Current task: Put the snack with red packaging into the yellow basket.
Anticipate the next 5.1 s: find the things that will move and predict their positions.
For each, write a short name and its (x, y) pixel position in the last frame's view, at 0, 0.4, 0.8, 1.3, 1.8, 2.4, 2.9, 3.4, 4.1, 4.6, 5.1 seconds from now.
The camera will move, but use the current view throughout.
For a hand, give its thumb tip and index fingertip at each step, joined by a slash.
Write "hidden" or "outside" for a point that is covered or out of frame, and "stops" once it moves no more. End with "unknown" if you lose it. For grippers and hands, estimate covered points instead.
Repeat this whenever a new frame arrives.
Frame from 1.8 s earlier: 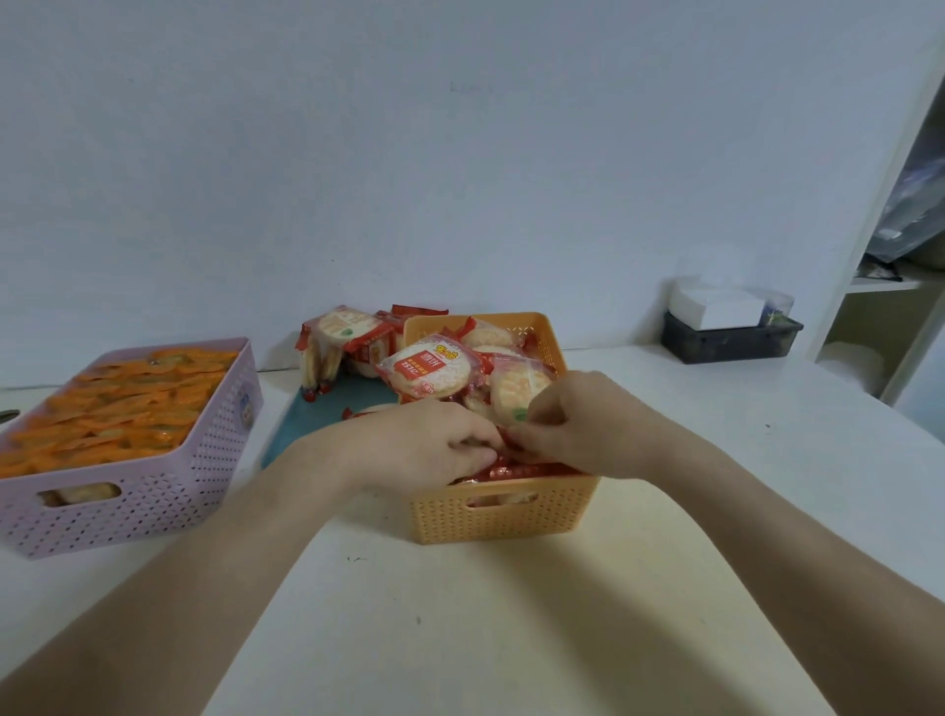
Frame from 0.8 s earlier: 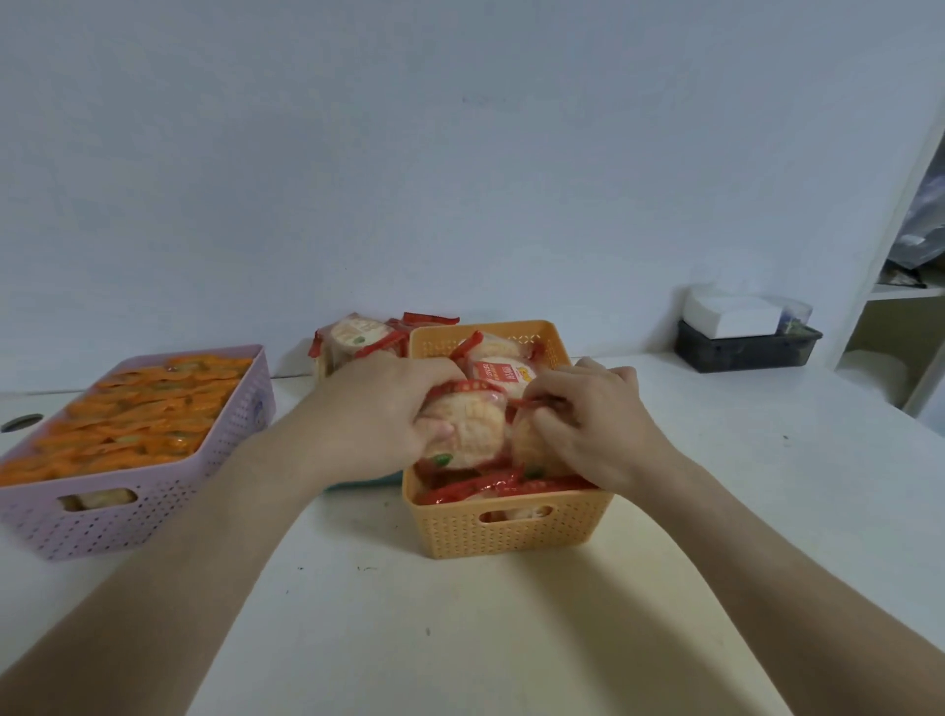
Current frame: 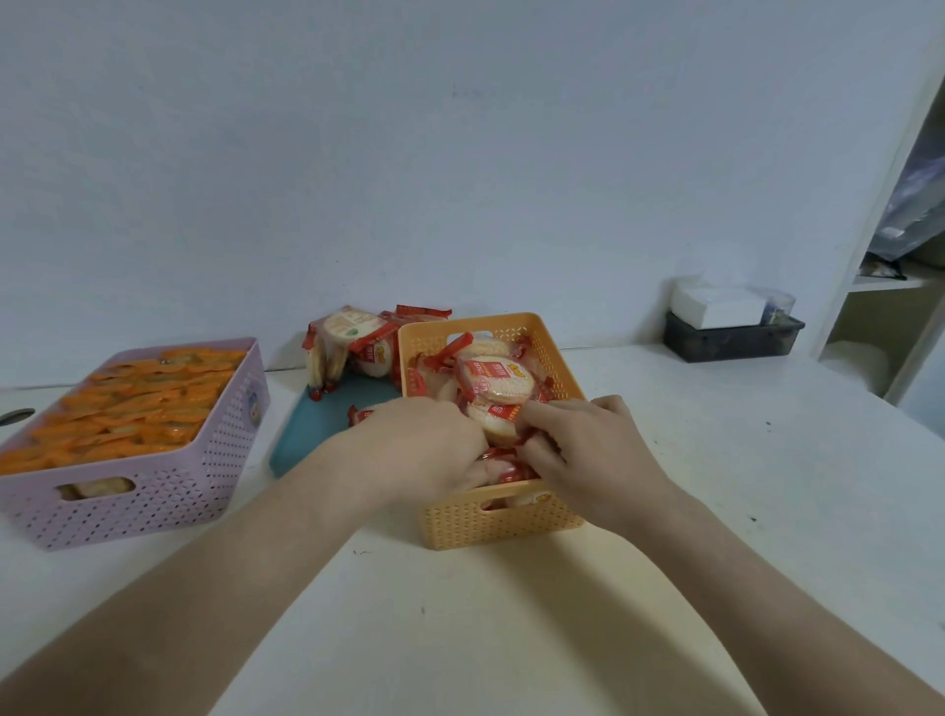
red rice cracker packet: (480, 461) (471, 463) (462, 460) (454, 467) (454, 467) (454, 467) hidden hidden hidden hidden hidden
red rice cracker packet: hidden hidden hidden (435, 410) (438, 415) (450, 390) (465, 427) (453, 460) hidden hidden hidden
red rice cracker packet: (495, 379) (495, 379) (495, 379) (492, 377) (495, 380) (524, 400) (520, 412) (514, 456) (542, 458) hidden hidden
red rice cracker packet: hidden hidden hidden hidden hidden hidden hidden hidden (493, 370) (511, 345) (513, 364)
left hand: (508, 464)/(458, 467) (487, 468)/(518, 438) (484, 414)/(517, 417) (432, 399)/(439, 382) (441, 395)/(448, 396) (408, 355)/(441, 349) (488, 434)/(489, 388) (493, 434)/(457, 471) (460, 444)/(453, 452) (486, 413)/(471, 356) (479, 411)/(479, 396)
right hand: (533, 429)/(528, 446) (519, 423)/(522, 445) (514, 412)/(529, 435) (488, 406)/(528, 390) (515, 380)/(528, 382) (545, 358)/(541, 328) (538, 365)/(513, 366) (499, 434)/(479, 444) (507, 424)/(503, 406) (503, 406)/(521, 429) (495, 401)/(513, 424)

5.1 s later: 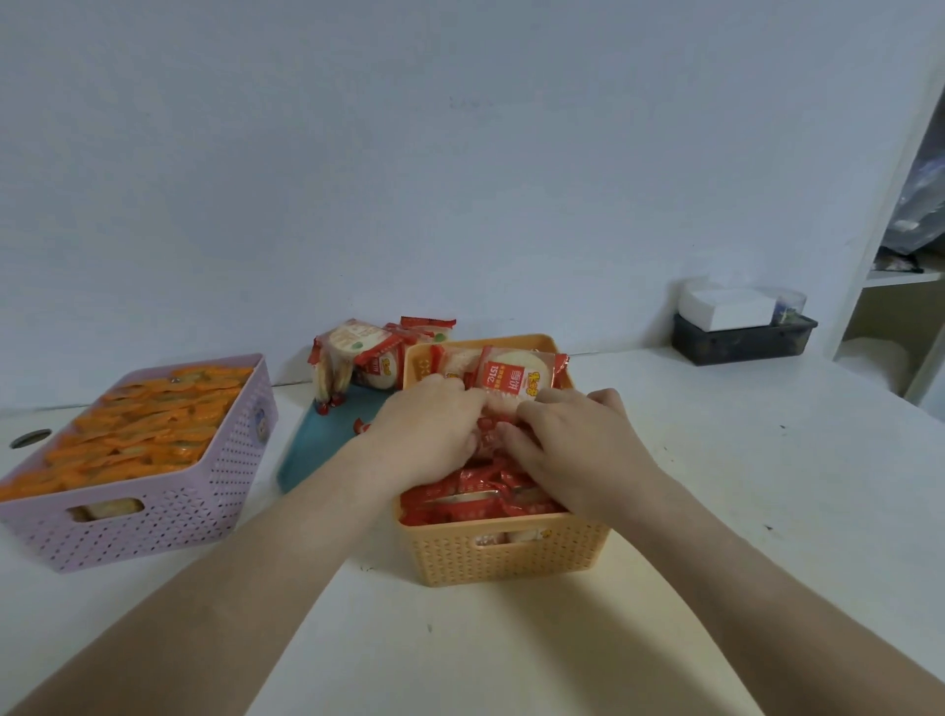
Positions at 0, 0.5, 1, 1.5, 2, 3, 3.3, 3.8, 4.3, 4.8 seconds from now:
yellow perforated basket: (499, 466) (499, 466) (499, 466) (490, 472) (494, 474) (492, 473) (492, 473) (492, 473) (493, 499) (497, 500)
red rice cracker packet: (517, 375) (538, 343) (537, 388) (506, 401) (514, 429) hidden hidden hidden hidden hidden
red rice cracker packet: (459, 366) (479, 406) (457, 447) (458, 465) (450, 467) hidden hidden hidden hidden hidden
red rice cracker packet: hidden hidden hidden hidden (467, 406) (445, 415) (455, 427) (454, 462) hidden hidden
red rice cracker packet: hidden hidden hidden hidden hidden hidden hidden (456, 416) (449, 431) (447, 446)
red rice cracker packet: hidden hidden hidden hidden hidden hidden hidden (518, 415) (497, 418) (502, 422)
left hand: (484, 422)/(484, 408) (471, 411)/(475, 371) (464, 433)/(459, 443) (467, 440)/(452, 457) (447, 419)/(449, 431) (441, 405)/(453, 358) (463, 426)/(465, 408) (471, 436)/(452, 468) (482, 453)/(454, 476) (436, 397)/(450, 386)
right hand: (499, 413)/(519, 435) (518, 404)/(528, 435) (511, 413)/(521, 429) (504, 409)/(527, 446) (513, 380)/(503, 342) (517, 346)/(501, 331) (488, 420)/(496, 429) (532, 406)/(506, 409) (474, 427)/(502, 449) (503, 376)/(503, 390)

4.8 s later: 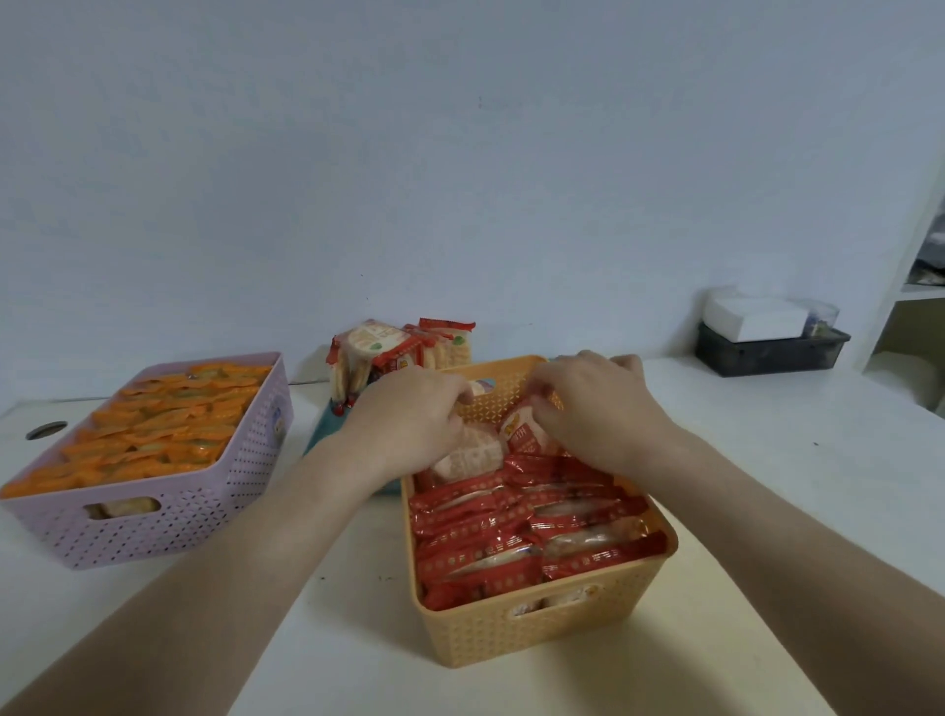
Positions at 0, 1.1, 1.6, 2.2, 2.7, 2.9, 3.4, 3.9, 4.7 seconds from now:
red rice cracker packet: (470, 453) (456, 399) (473, 392) (475, 453) (493, 454) (485, 448) hidden hidden hidden
red rice cracker packet: (529, 431) (515, 419) (520, 439) (517, 451) (533, 443) (540, 439) (545, 454) (561, 451) hidden
left hand: (460, 403)/(473, 392) (466, 369)/(445, 344) (487, 402)/(465, 383) (501, 441)/(460, 488) (495, 450)/(461, 480) (476, 402)/(491, 406) (480, 438)/(495, 432) (521, 423)/(514, 373) (505, 460)/(484, 460)
right hand: (532, 383)/(529, 397) (504, 418)/(519, 387) (527, 392)/(505, 390) (521, 428)/(523, 455) (512, 426)/(557, 473) (527, 364)/(541, 375) (510, 437)/(526, 450) (502, 356)/(504, 362) (525, 446)/(529, 456)

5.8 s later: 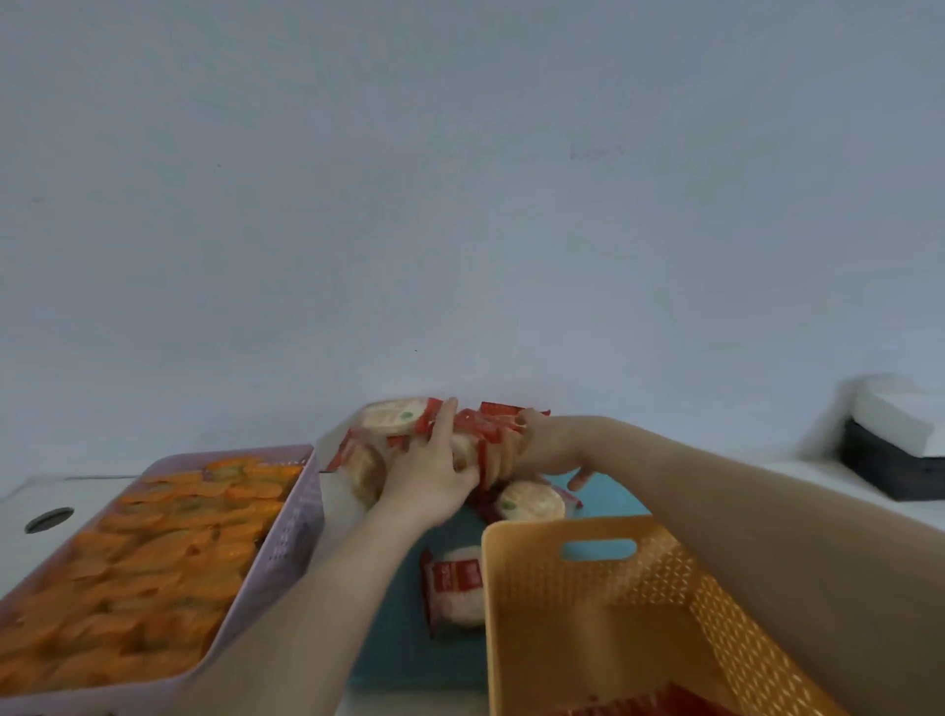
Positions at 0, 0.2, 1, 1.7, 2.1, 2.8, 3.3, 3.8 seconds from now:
bunch of red rice cracker packets: (472, 450) (478, 449) (528, 417) (630, 638) (630, 638) hidden hidden hidden
red rice cracker packet: (458, 588) (458, 588) (458, 588) (531, 573) (575, 563) (609, 639) (609, 639) hidden
red rice cracker packet: (532, 503) (532, 503) (532, 503) (532, 503) (603, 495) (536, 580) stops
red rice cracker packet: (514, 421) (514, 421) (514, 421) (514, 421) (514, 421) (520, 440) (528, 392) (742, 573)
stacked red rice cracker packets: hidden hidden (464, 491) (464, 491) (464, 491) (453, 474) (463, 414) (669, 593)
left hand: (476, 463)/(451, 392) (494, 465)/(466, 398) (564, 445)/(553, 335) (510, 603)/(510, 585) (617, 633)/(627, 538) (481, 510)/(441, 434) (475, 420)/(468, 404) (701, 675)/(686, 520)
right hand: (500, 478)/(506, 434) (477, 459)/(487, 434) (576, 338)/(568, 350) (609, 506)/(591, 478) (601, 511)/(587, 490) (548, 450)/(547, 413) (536, 385)/(524, 363) (719, 624)/(704, 583)

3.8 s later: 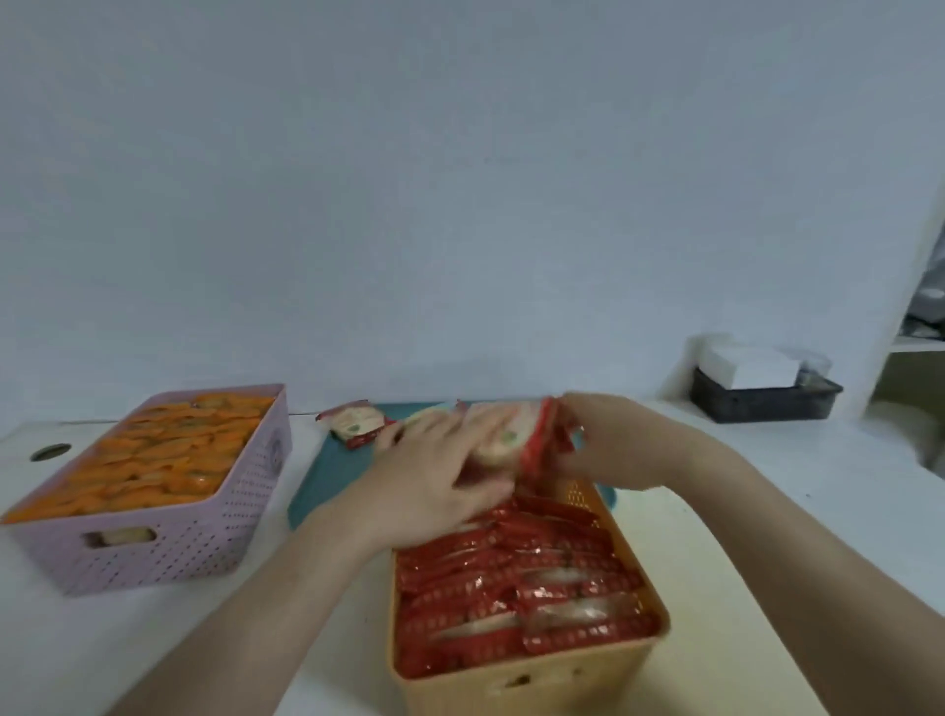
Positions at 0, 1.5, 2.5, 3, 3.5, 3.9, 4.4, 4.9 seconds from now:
red rice cracker packet: (439, 449) (439, 449) (439, 449) (442, 455) (474, 376) (551, 396) (577, 389) (561, 380)
stacked red rice cracker packets: (509, 438) (484, 468) (529, 440) (555, 410) (519, 454) (536, 456) (537, 447) (526, 436)
red rice cracker packet: (354, 422) (388, 347) (481, 584) (468, 596) stops
red rice cracker packet: hidden hidden hidden hidden hidden (484, 483) (470, 490) (453, 465)
left hand: (519, 475)/(524, 399) (361, 337)/(388, 343) (502, 621)/(523, 562) (443, 459)/(412, 427) (486, 380)/(489, 344) (483, 490)/(480, 489) (479, 512)/(500, 476) (474, 392)/(463, 405)
right hand: (539, 456)/(535, 438) (448, 362)/(450, 297) (543, 444)/(543, 400) (564, 393)/(570, 371) (516, 444)/(515, 383) (531, 417)/(540, 403) (542, 401)/(560, 385) (522, 402)/(545, 378)

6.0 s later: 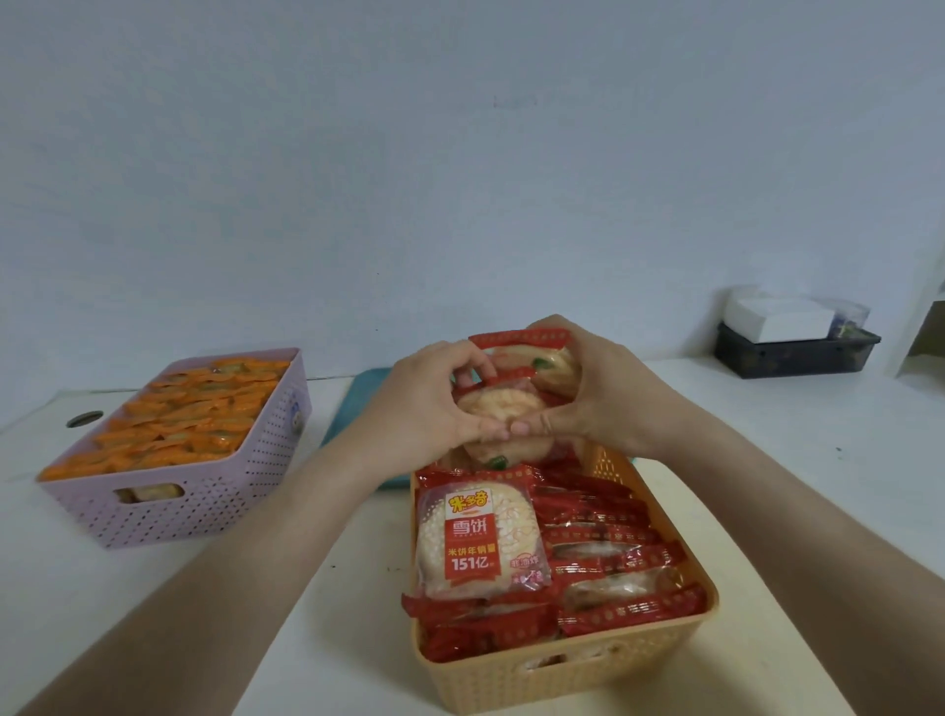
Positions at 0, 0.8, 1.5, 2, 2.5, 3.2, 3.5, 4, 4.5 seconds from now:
red rice cracker packet: (527, 362) (557, 357) (564, 354) (577, 345) (563, 336) (565, 346) (580, 338) (562, 399) (562, 422)
red rice cracker packet: (505, 421) (519, 415) (527, 409) (531, 399) (529, 414) (460, 411) (466, 418) (460, 447) (447, 423)
left hand: (515, 431)/(502, 379) (466, 463)/(454, 428) (493, 420)/(443, 446) (500, 408)/(461, 434) (512, 406)/(517, 361) (448, 409)/(462, 397) (504, 408)/(491, 379) (522, 432)/(530, 420) (495, 415)/(462, 437)
right hand: (505, 432)/(515, 352) (528, 412)/(547, 350) (537, 397)/(562, 339) (543, 384)/(573, 321) (531, 359)/(544, 328) (566, 324)/(580, 309) (597, 316)/(602, 313) (579, 384)/(587, 376) (575, 406)/(555, 366)

